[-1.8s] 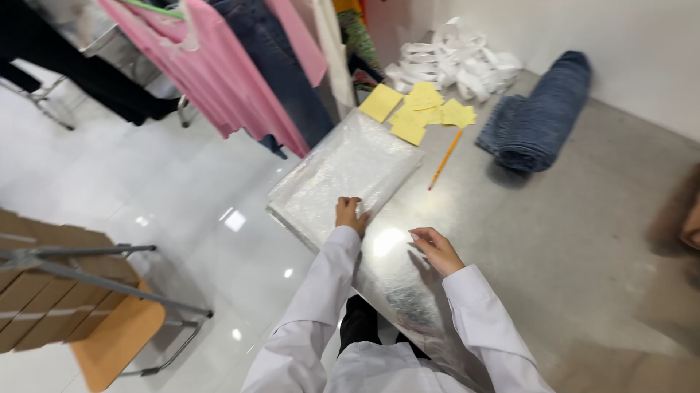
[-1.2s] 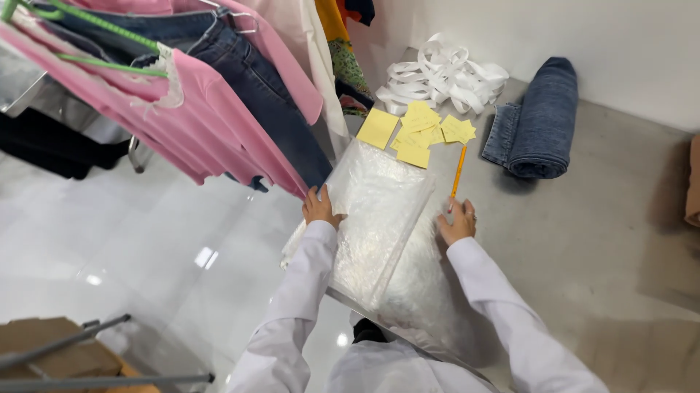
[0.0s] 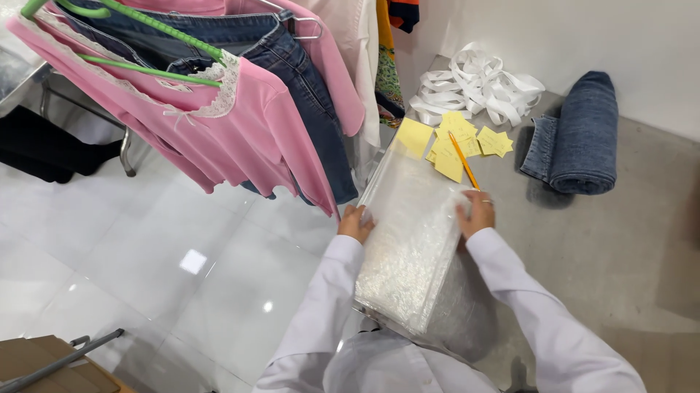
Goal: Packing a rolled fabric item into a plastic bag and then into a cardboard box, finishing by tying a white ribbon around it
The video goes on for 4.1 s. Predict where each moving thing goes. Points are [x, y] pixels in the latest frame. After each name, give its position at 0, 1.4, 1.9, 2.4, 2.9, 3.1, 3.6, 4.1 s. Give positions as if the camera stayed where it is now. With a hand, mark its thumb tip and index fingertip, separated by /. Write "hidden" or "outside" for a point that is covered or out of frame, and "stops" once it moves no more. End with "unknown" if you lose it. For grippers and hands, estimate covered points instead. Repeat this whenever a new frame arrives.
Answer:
clear plastic bag: [410, 240] [457, 231] [554, 297] [573, 302] [577, 310] [601, 321] [641, 331] [663, 329]
left hand: [375, 221]/[366, 208] [423, 217]/[417, 196] [584, 312]/[573, 291] [617, 326]/[605, 310] [554, 276]/[551, 285] [593, 299]/[582, 307] [556, 278]/[535, 267] [593, 284]/[588, 282]
right hand: [459, 206]/[465, 192] [512, 224]/[504, 224] [627, 302]/[589, 291] [625, 303]/[606, 297] [619, 290]/[641, 278] [626, 313]/[631, 279] [698, 325]/[690, 299] outside

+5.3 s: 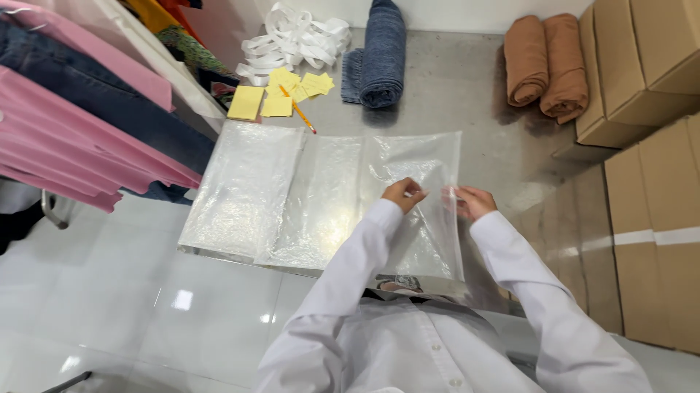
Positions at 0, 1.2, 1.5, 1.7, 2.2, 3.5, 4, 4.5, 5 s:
clear plastic bag: [366, 204] [366, 193] [375, 185] [377, 184] [360, 190] [362, 190] [363, 191] [368, 193] [386, 186]
rolled brown fabric: [526, 61] [526, 61] [526, 61] [526, 61] [526, 61] [499, 115] [503, 153] [516, 149] [501, 168]
left hand: [427, 193]/[419, 190] [422, 191]/[415, 186] [417, 167]/[411, 169] [407, 148]/[403, 152] [410, 155]/[407, 158] [428, 170]/[424, 173] [445, 180]/[435, 179] [447, 182]/[441, 184] [467, 178]/[465, 179]
right hand: [450, 187]/[449, 185] [422, 190]/[421, 184] [448, 171]/[450, 167] [460, 172]/[461, 167] [509, 133]/[504, 137] [494, 151]/[534, 147] [520, 178]/[541, 170] [499, 151]/[511, 142] [501, 162]/[498, 153]

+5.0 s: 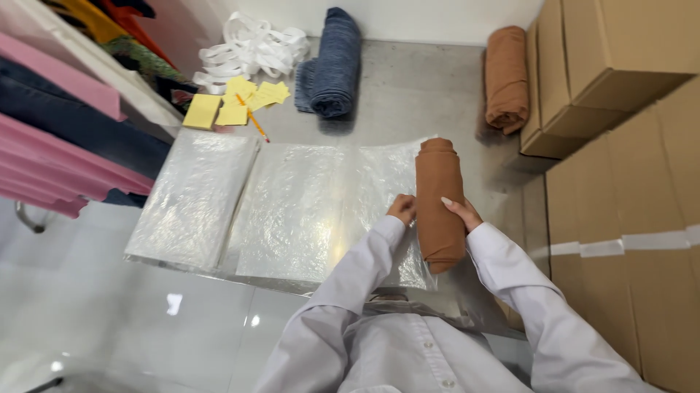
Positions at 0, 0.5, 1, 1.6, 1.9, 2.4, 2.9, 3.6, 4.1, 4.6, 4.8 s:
clear plastic bag: [337, 213] [353, 216] [397, 190] [428, 190] [428, 198] [412, 205] [417, 189] [423, 180] [395, 190] [378, 199] [380, 202]
rolled brown fabric: [440, 204] [443, 227] [408, 188] [429, 173] [421, 169] [409, 164] [409, 131] [401, 116] [401, 116] [403, 127] [405, 129]
left hand: [418, 206]/[416, 207] [441, 199]/[431, 202] [489, 234]/[482, 234] [386, 196]/[357, 182] [381, 220]/[379, 217] [360, 205]/[354, 209] [373, 206]/[361, 205] [377, 221]/[375, 225] [345, 231]/[343, 237] [309, 218]/[307, 225] [312, 206]/[310, 208]
right hand: [436, 200]/[441, 185] [429, 219]/[436, 202] [418, 190]/[422, 182] [432, 147]/[434, 167] [421, 155]/[432, 175] [392, 139]/[408, 164] [394, 113]/[406, 129] [417, 185]/[408, 184] [416, 270]/[423, 268] [432, 236]/[441, 231] [438, 241]/[443, 240]

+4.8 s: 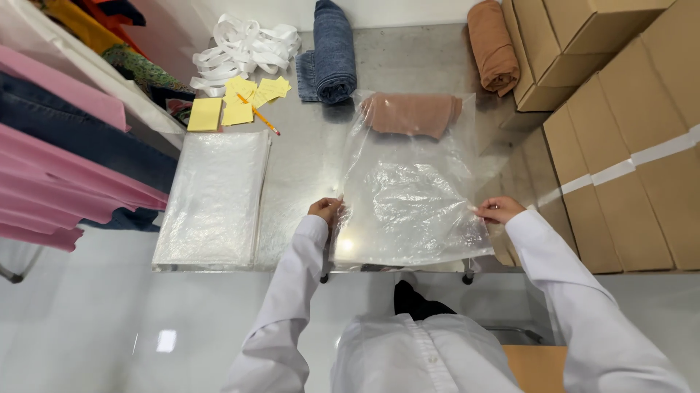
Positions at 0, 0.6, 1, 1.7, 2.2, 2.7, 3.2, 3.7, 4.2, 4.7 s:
clear plastic bag: [410, 183] [428, 189] [429, 191] [426, 191] [430, 194] [433, 196] [426, 190] [447, 147] [452, 71] [430, 156]
rolled brown fabric: [411, 115] [415, 121] [417, 121] [421, 118] [424, 121] [425, 123] [419, 125] [430, 126] [434, 67] [424, 140]
left hand: [343, 197]/[340, 201] [363, 177]/[360, 179] [364, 179]/[363, 181] [363, 174]/[364, 177] [365, 175]/[364, 179] [363, 176]/[363, 178] [368, 160]/[366, 165] [375, 117]/[368, 119] [375, 57]/[369, 62] [364, 165]/[358, 167]
right hand: [472, 211]/[476, 210] [504, 220]/[505, 224] [506, 222]/[507, 220] [496, 216]/[497, 219] [517, 209]/[517, 210] [507, 195]/[509, 194] [489, 157]/[486, 161] [531, 98]/[528, 103] [542, 45]/[540, 51] [515, 158]/[515, 162]

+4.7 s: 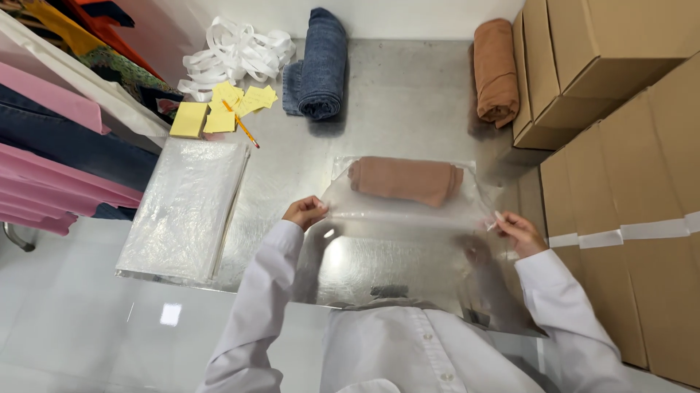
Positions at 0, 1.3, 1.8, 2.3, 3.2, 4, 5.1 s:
clear plastic bag: [407, 202] [405, 208] [406, 207] [401, 207] [401, 207] [391, 225] [230, 216]
rolled brown fabric: [406, 180] [401, 185] [404, 186] [403, 188] [403, 188] [386, 201] [215, 196]
left hand: [330, 207]/[324, 208] [348, 188]/[340, 189] [326, 176]/[319, 178] [395, 202]/[392, 178] [368, 217]/[329, 186] [334, 199]/[329, 203] [163, 205]/[143, 200]
right hand: [500, 218]/[499, 223] [444, 193]/[464, 180] [473, 197]/[486, 191] [400, 202]/[407, 175] [440, 223]/[479, 192] [434, 196]/[441, 198] [295, 179]/[304, 174]

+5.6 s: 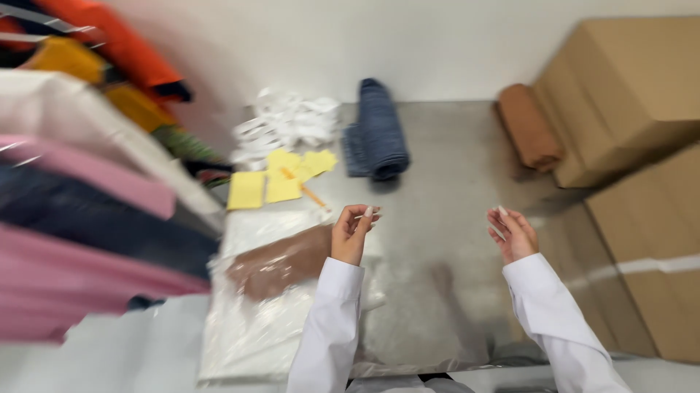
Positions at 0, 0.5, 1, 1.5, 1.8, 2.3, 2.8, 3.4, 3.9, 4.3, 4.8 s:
cardboard box: [640, 79] [640, 79] outside outside [646, 57] [441, 182] [510, 272] [528, 256] [530, 261] [611, 326] [671, 301]
left hand: [372, 211]/[371, 210] [495, 160]/[495, 162] [490, 162]/[491, 164] [481, 164]/[481, 166] [459, 178]/[451, 175] [438, 251]/[387, 242] [436, 289]/[412, 283] [413, 278]/[404, 283] [409, 304]/[400, 307] [402, 318]/[415, 316] [457, 193]/[422, 189]
right hand: [501, 210]/[501, 209] [644, 145]/[618, 152] [653, 100]/[617, 138] [640, 98]/[599, 130] [553, 135]/[527, 151] [433, 265]/[410, 268] [546, 297]/[520, 313] [536, 281]/[516, 299] [534, 297]/[520, 308] [589, 299]/[582, 295] outside/[677, 187]

